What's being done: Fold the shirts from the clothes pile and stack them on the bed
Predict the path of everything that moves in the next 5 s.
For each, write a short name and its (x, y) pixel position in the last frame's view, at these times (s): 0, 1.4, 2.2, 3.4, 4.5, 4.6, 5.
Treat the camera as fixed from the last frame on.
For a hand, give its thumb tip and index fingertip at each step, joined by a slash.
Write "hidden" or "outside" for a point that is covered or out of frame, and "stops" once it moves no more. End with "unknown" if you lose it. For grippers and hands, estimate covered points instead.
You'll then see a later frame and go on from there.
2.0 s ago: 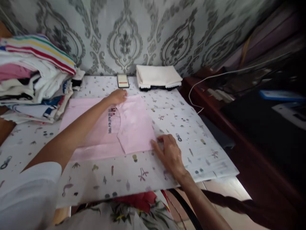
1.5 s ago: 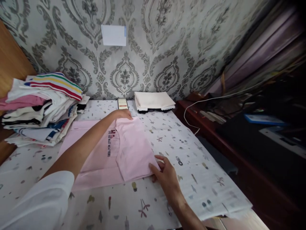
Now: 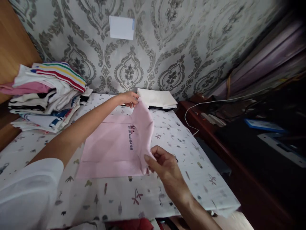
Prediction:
pink T-shirt: (122, 144) (111, 145) (109, 147) (120, 143) (95, 148) stops
left hand: (139, 106)/(139, 103) (114, 117)/(115, 113) (136, 134)/(140, 127) (126, 111)/(130, 107) (114, 121)/(118, 117) (113, 118)/(117, 114) (106, 121)/(104, 119)
right hand: (144, 155)/(149, 160) (113, 171)/(110, 174) (110, 167)/(112, 150) (146, 160)/(153, 169) (86, 183)/(91, 160) (88, 185)/(91, 163) (105, 167)/(113, 164)

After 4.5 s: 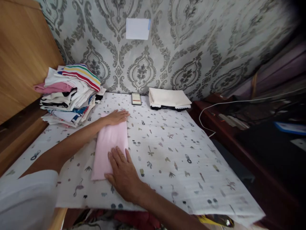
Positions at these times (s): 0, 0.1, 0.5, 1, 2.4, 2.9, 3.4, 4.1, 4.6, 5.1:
pink T-shirt: (111, 143) (111, 143) (111, 145) (143, 136) (148, 146) (146, 140) (147, 141) (144, 142) (148, 148) (148, 144)
left hand: (127, 119)/(130, 116) (126, 116)/(129, 113) (119, 119)/(117, 117) (119, 119)/(117, 117) (127, 137)/(124, 126) (160, 138)/(162, 137) (156, 154)/(171, 151) (159, 163)/(171, 154) (140, 127)/(142, 122) (125, 120)/(119, 119)
right hand: (104, 174)/(107, 154) (106, 176)/(107, 157) (120, 161)/(127, 160) (166, 135)/(170, 134) (167, 151)/(174, 156) (180, 150)/(180, 150) (173, 146)/(173, 148) (174, 146)/(177, 150) (172, 140)/(175, 149) (173, 140)/(179, 145)

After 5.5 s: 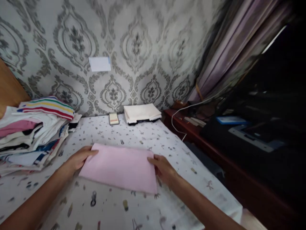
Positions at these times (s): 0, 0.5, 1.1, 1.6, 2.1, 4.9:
pink T-shirt: (121, 167) (145, 115) (141, 110) stops
multicolored striped T-shirt: (49, 107) (49, 107) (49, 107) (49, 107) (49, 107) (114, 174)
left hand: (101, 151)/(100, 149) (127, 111)/(126, 109) (126, 107)/(123, 103) (141, 113)/(139, 109) (110, 122)/(112, 117) (83, 160)/(80, 160)

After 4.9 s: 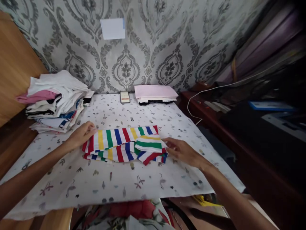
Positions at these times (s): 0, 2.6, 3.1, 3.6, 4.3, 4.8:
multicolored striped T-shirt: (124, 144) (119, 130) (119, 135) stops
left hand: (98, 130)/(95, 130) (88, 154)/(87, 147) (83, 157)/(84, 146) (87, 141)/(86, 133) (117, 125)/(116, 117) (108, 118)/(106, 112)
right hand: (163, 146)/(163, 145) (156, 144)/(149, 140) (158, 152)/(153, 154) (147, 161)/(142, 159) (131, 130)/(128, 126) (143, 117)/(142, 112)

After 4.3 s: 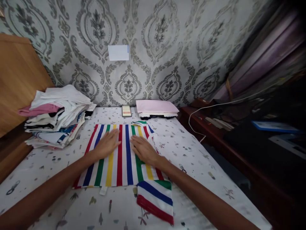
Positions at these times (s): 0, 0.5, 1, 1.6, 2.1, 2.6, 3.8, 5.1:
left hand: (118, 141)/(118, 132) (109, 132)/(107, 126) (108, 132)/(108, 126) (104, 127)/(104, 124) (101, 128)/(101, 129) (98, 134)/(101, 134) (107, 138)/(110, 135) (102, 136)/(100, 129)
right hand: (133, 148)/(130, 142) (145, 132)/(144, 127) (144, 124)/(143, 117) (144, 121)/(142, 119) (145, 121)/(149, 120) (149, 140)/(146, 137) (146, 143)/(142, 143) (139, 136)/(140, 140)

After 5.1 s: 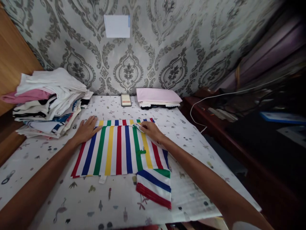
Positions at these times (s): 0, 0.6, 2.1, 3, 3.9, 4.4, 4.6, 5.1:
multicolored striped T-shirt: (120, 148) (120, 149) (121, 140) (121, 142) (122, 140) stops
left hand: (100, 126)/(97, 118) (100, 126)/(97, 118) (92, 153)/(91, 150) (88, 152)/(87, 148) (100, 148)/(101, 140) (109, 154)/(109, 138) (102, 150)/(100, 135) (110, 132)/(105, 123)
right hand: (139, 126)/(140, 130) (137, 137)/(133, 128) (156, 138)/(159, 144) (162, 154)/(161, 140) (149, 148)/(143, 138) (134, 146)/(134, 132) (134, 145)/(134, 132) (125, 134)/(127, 124)

